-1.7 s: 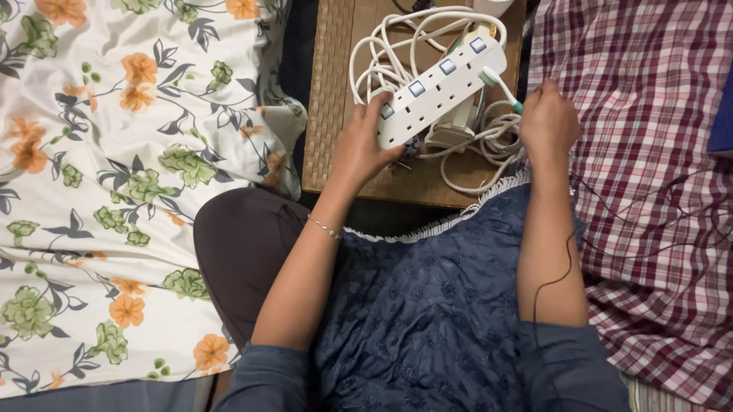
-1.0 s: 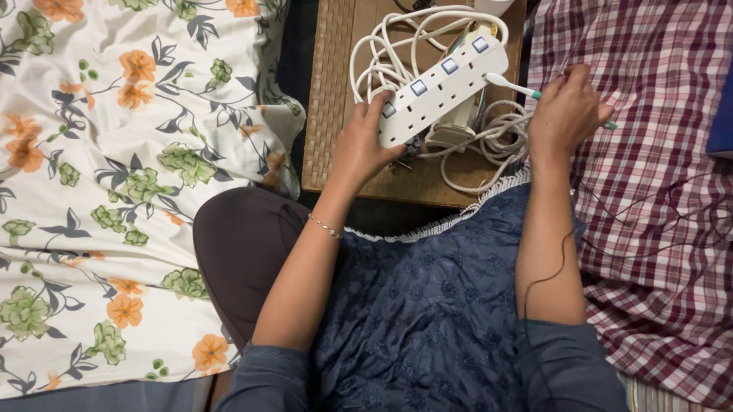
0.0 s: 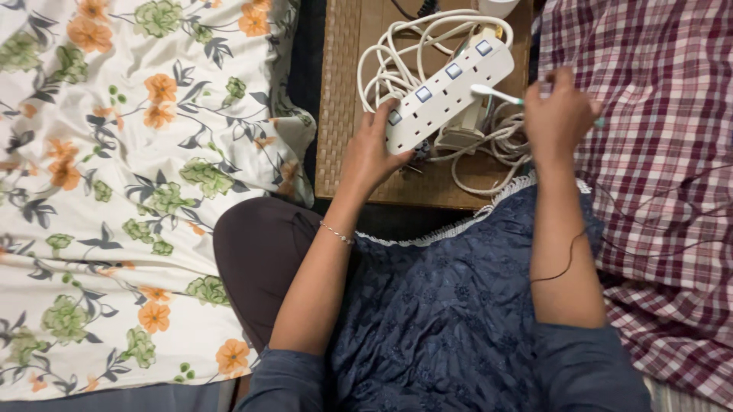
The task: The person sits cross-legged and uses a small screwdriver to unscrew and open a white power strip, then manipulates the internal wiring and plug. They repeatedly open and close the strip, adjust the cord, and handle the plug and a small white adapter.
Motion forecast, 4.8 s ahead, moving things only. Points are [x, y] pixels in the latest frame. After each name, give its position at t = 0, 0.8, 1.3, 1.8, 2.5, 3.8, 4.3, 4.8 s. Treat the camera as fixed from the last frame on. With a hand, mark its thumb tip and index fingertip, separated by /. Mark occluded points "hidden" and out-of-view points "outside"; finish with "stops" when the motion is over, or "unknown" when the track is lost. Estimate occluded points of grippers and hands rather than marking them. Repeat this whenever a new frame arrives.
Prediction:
white and teal toothbrush: [536, 105] [493, 97] [455, 121] [423, 150] [380, 203] [369, 180] stops
small dark patterned cloth: [420, 152] [420, 152] [420, 152] [420, 152] [420, 152] [449, 124] [374, 144] [427, 113]
left hand: [409, 155]/[395, 101] [410, 153]/[390, 102] [380, 116]/[386, 103] [365, 105]/[384, 104] [361, 107]/[362, 97] [366, 112]/[365, 102] [357, 105]/[371, 96] [374, 111]/[385, 109]
right hand: [539, 84]/[549, 80] [497, 86]/[502, 101] [442, 116]/[471, 117] [416, 139]/[445, 139] [400, 205]/[401, 195] [473, 136]/[466, 125] [385, 164]/[374, 154] [435, 125]/[434, 99]

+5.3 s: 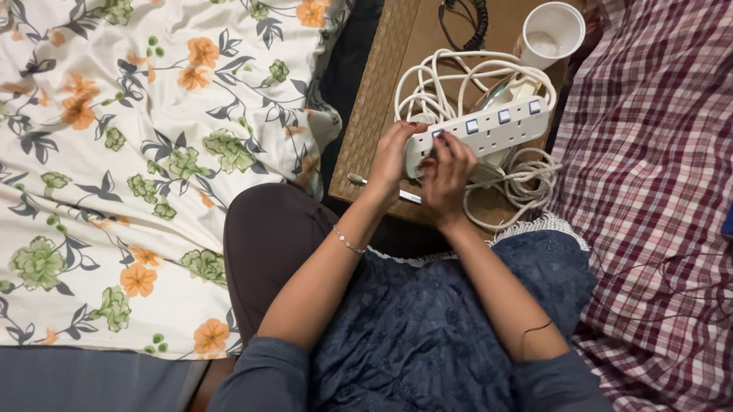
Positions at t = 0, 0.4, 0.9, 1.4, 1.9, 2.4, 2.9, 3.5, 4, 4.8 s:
small dark patterned cloth: [434, 151] [424, 153] [442, 158] [415, 157] [451, 147] [432, 155] [421, 167] [478, 144] [452, 150] [474, 139]
left hand: [409, 130]/[425, 131] [412, 132]/[427, 131] [412, 132]/[418, 124] [411, 132]/[412, 122] [413, 128]/[415, 117] [408, 131]/[412, 120] [411, 129]/[412, 119] [428, 152]/[412, 109] [426, 161]/[415, 110] [422, 165]/[416, 111]
right hand: [432, 161]/[438, 139] [426, 170]/[427, 140] [444, 165]/[439, 158] [418, 174]/[416, 157] [439, 160]/[440, 136] [428, 164]/[430, 142] [409, 180]/[408, 160] [479, 145]/[478, 132] [442, 165]/[433, 141] [468, 151]/[465, 127]

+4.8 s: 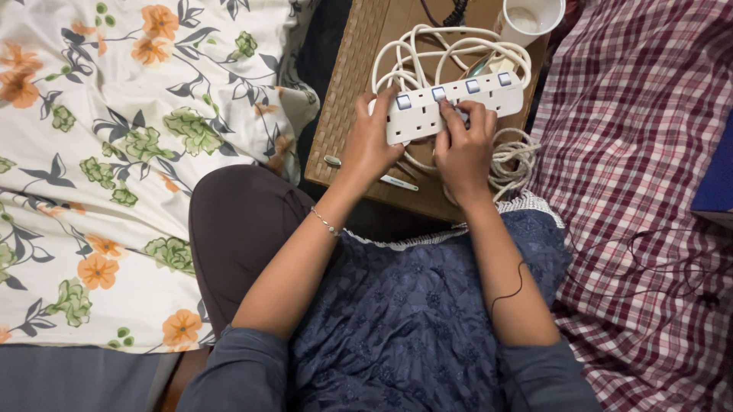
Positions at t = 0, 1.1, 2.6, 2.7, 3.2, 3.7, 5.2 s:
small dark patterned cloth: [450, 116] [451, 140] [450, 171] [455, 142] [442, 149] [453, 144] [441, 138]
right hand: [446, 130]/[443, 105] [460, 134]/[456, 121] [457, 150]/[455, 141] [466, 133]/[463, 121] [445, 157]/[440, 141] [471, 130]/[460, 120] [457, 141]/[439, 118]

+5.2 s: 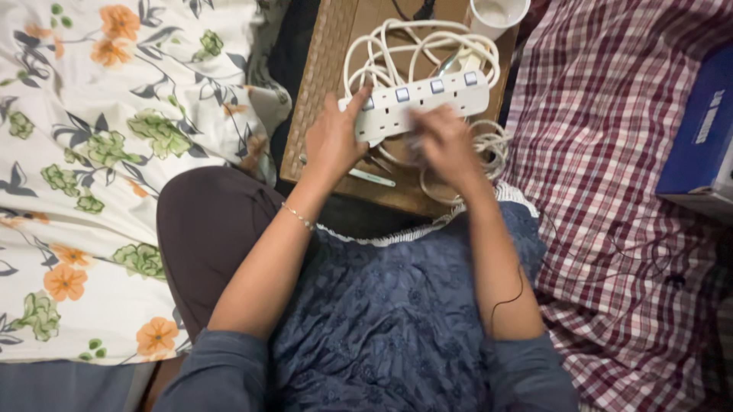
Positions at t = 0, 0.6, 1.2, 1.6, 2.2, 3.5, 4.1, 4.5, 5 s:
small dark patterned cloth: [412, 132] [418, 131] [456, 124] [422, 142] [459, 122] [442, 115] [452, 92] [477, 98] [444, 119]
right hand: [428, 134]/[409, 112] [426, 133]/[431, 101] [471, 121]/[477, 88] [430, 132]/[424, 106] [440, 140]/[464, 107] [458, 115]/[453, 95] [456, 103]/[458, 78] [480, 103]/[495, 83] [448, 131]/[475, 108]

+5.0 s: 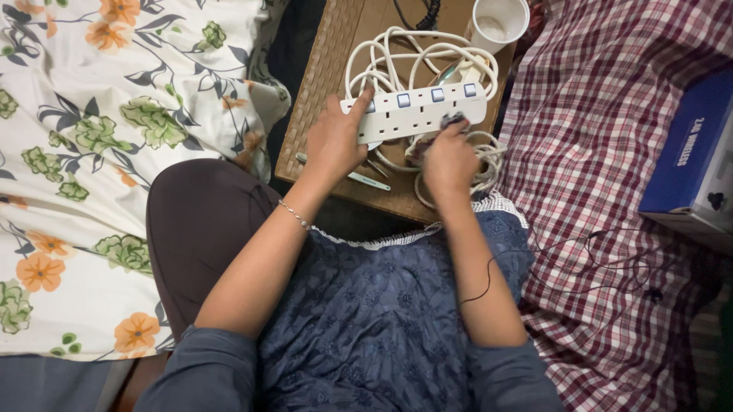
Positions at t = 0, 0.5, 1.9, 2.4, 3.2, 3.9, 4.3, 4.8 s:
white power strip: [415, 112] [416, 112] [415, 113] [417, 111] [417, 106] [421, 105] [418, 99] [426, 102]
small dark patterned cloth: [441, 128] [416, 130] [452, 136] [417, 138] [405, 126] [395, 136] [419, 119] [389, 118]
left hand: [360, 147]/[369, 91] [360, 147]/[372, 92] [357, 148]/[370, 94] [361, 143]/[371, 89] [362, 138]/[368, 82] [366, 134]/[360, 81] [370, 128]/[364, 73] [379, 129]/[372, 76]
right hand: [445, 141]/[471, 120] [423, 149]/[442, 110] [448, 148]/[488, 106] [405, 157]/[444, 119] [395, 152]/[423, 106] [395, 148]/[420, 107] [427, 132]/[425, 89] [396, 149]/[382, 109]

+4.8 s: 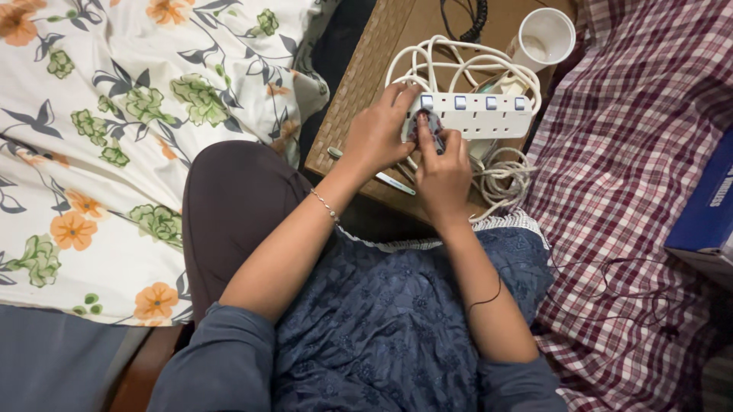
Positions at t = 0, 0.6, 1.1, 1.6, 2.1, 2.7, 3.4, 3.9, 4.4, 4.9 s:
small dark patterned cloth: [426, 128] [434, 128] [473, 129] [421, 140] [419, 140] [419, 141] [435, 151] [486, 138] [499, 132] [437, 133]
left hand: [414, 137]/[417, 86] [414, 141]/[418, 87] [413, 144]/[423, 82] [404, 103]/[403, 86] [414, 102]/[419, 89] [420, 104]/[427, 100] [403, 100]/[411, 90] [412, 121]/[409, 95] [410, 129]/[409, 101] [406, 129]/[406, 104]
right hand: [427, 159]/[421, 118] [432, 155]/[440, 117] [471, 140]/[482, 116] [425, 153]/[428, 124] [426, 157]/[429, 125] [417, 154]/[421, 127] [426, 158]/[430, 152] [489, 138]/[489, 133] [496, 135]/[502, 122] [435, 155]/[441, 133]

